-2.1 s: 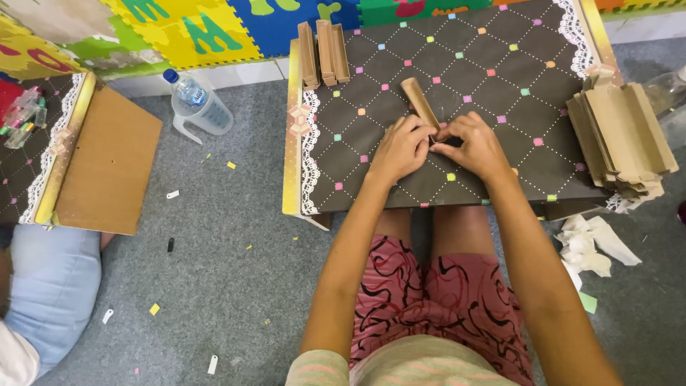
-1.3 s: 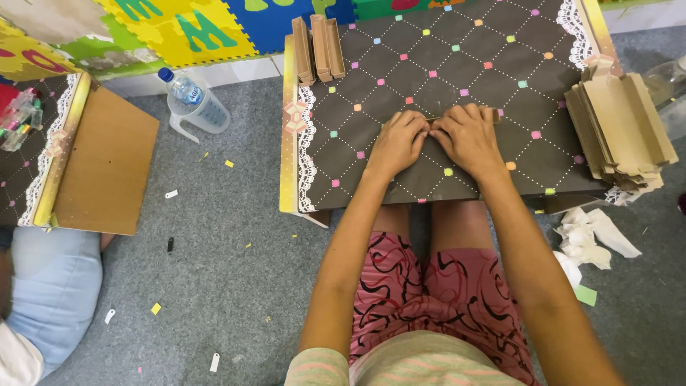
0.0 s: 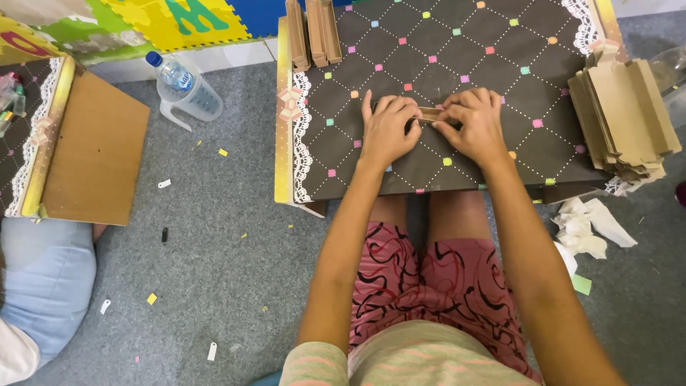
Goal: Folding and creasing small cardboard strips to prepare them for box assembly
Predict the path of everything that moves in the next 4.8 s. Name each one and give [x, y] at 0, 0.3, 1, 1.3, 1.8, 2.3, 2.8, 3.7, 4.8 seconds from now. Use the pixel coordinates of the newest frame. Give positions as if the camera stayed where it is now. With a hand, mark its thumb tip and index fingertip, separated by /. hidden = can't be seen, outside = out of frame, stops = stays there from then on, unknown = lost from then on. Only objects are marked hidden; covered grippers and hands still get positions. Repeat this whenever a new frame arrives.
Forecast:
narrow folded cardboard tray: [429, 114] [422, 112] [430, 89] [456, 97] [442, 109] [427, 112] [428, 112] [434, 91] [438, 110]
left hand: [415, 125]/[417, 121] [405, 118]/[406, 115] [431, 130]/[425, 114] [426, 129]/[421, 122] [423, 127]/[425, 122] [409, 120]/[407, 117] [410, 120]/[414, 117] [421, 125]/[432, 116] [421, 123]/[420, 122]
right hand: [435, 124]/[442, 122] [430, 131]/[440, 124] [436, 131]/[442, 116] [440, 120]/[443, 113] [434, 124]/[437, 118] [439, 122]/[445, 118] [440, 124]/[444, 121] [428, 136]/[437, 127] [440, 120]/[444, 115]

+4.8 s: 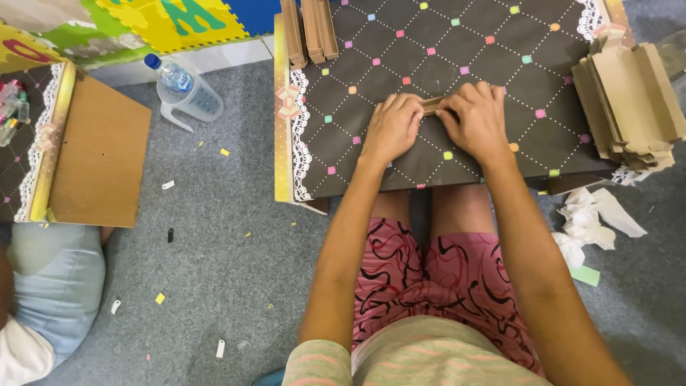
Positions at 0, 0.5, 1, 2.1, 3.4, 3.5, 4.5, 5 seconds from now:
narrow folded cardboard tray: [437, 104] [429, 105] [429, 106] [426, 88] [450, 98] [443, 101] [423, 104] [423, 105]
right hand: [439, 114]/[444, 108] [442, 113]/[446, 108] [443, 114]/[449, 109] [424, 135]/[439, 125] [438, 116]/[441, 109] [438, 117]/[442, 109] [427, 118]/[430, 112] [430, 116]/[431, 112]

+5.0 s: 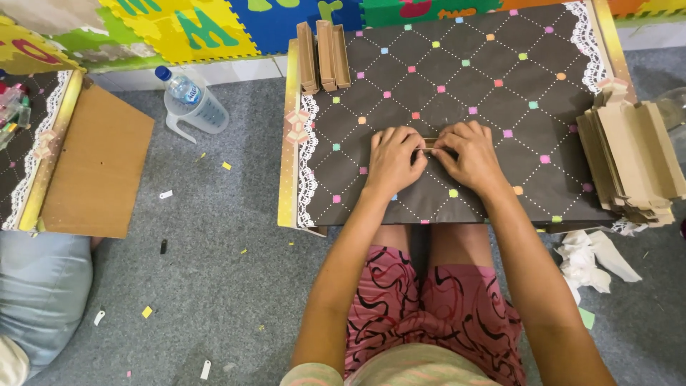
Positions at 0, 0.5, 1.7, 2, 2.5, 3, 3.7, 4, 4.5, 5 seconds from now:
narrow folded cardboard tray: [431, 144] [434, 142] [411, 139] [399, 140] [352, 53] [339, 42] [344, 48] stops
cardboard box blank with end tabs: [642, 149] [642, 149] [642, 149] [642, 149] [642, 149] [642, 149] [642, 149] [642, 149] [629, 132] [646, 140]
left hand: [420, 154]/[418, 150] [422, 152]/[424, 148] [380, 167]/[395, 146] [363, 167]/[374, 161] [359, 98]/[360, 96] [348, 83]/[351, 77] [352, 82]/[351, 61] [409, 102]/[414, 84] [564, 164]/[592, 148] [562, 176]/[612, 158]
right hand: [436, 153]/[437, 149] [435, 153]/[439, 149] [444, 142]/[441, 139] [441, 130]/[438, 125] [370, 106]/[362, 85] [362, 87]/[355, 71] [371, 102]/[366, 80] [426, 125]/[426, 110] [598, 151]/[609, 146] [638, 170]/[623, 181]

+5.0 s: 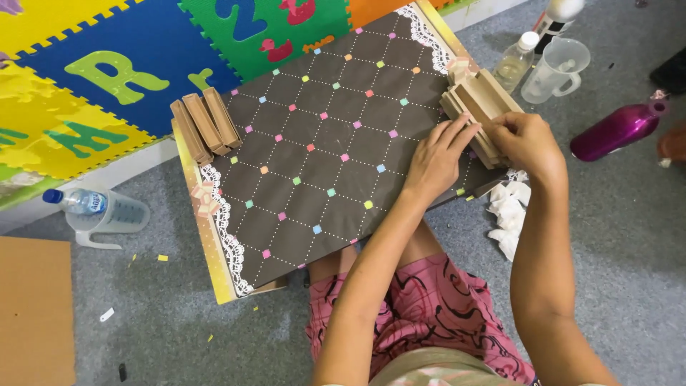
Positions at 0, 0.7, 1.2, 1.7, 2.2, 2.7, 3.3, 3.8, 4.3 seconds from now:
cardboard box blank with end tabs: [488, 105] [360, 85] [317, 138] [320, 141] [317, 142] [318, 143] [325, 152] [327, 151] [328, 145]
left hand: [450, 153]/[476, 125] [333, 145]/[324, 127] [329, 159]/[327, 156] [328, 160]/[327, 157] [341, 168]/[338, 156] [352, 176]/[335, 149] [352, 189]/[338, 161] [338, 181]/[338, 164] [332, 164]/[331, 144]
right hand: [497, 129]/[492, 142] [395, 119]/[386, 113] [342, 153]/[340, 147] [342, 151]/[344, 148] [344, 150]/[346, 143] [345, 148]/[347, 143] [355, 178]/[346, 159] [350, 163]/[352, 160] [351, 151]/[346, 130]

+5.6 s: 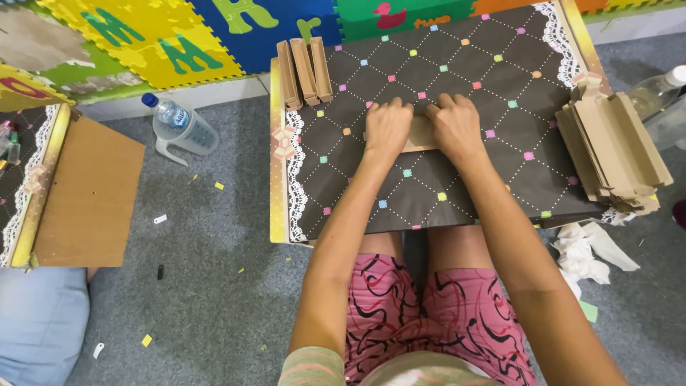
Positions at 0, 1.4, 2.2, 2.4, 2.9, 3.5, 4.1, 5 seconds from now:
left hand: [402, 111]/[405, 116] [410, 141]/[408, 120] [417, 136]/[407, 123] [413, 138]/[406, 124] [410, 150]/[405, 122] [410, 152]/[403, 127] [402, 145]/[397, 131] [405, 144]/[406, 114]
right hand: [432, 111]/[432, 115] [414, 133]/[417, 120] [420, 128]/[420, 121] [417, 126]/[426, 121] [416, 135]/[422, 118] [426, 151]/[430, 138] [426, 143]/[429, 125] [427, 120]/[427, 124]

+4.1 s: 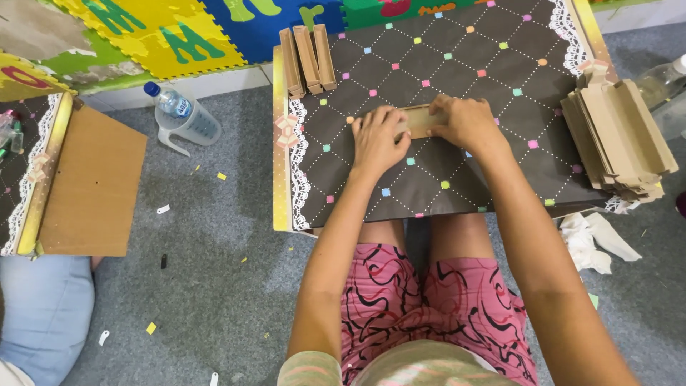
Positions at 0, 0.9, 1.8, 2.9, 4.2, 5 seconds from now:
cardboard box blank with end tabs: [418, 121] [420, 123] [424, 121] [424, 123] [420, 122] [424, 134]
left hand: [407, 136]/[401, 122] [409, 135]/[410, 104] [419, 142]/[414, 119] [420, 150]/[416, 121] [405, 128]/[410, 116] [424, 139]/[422, 126]
right hand: [430, 134]/[434, 116] [432, 110]/[432, 114] [422, 137]/[431, 112] [434, 133]/[440, 126] [436, 117]/[432, 119] [426, 118]/[429, 103]

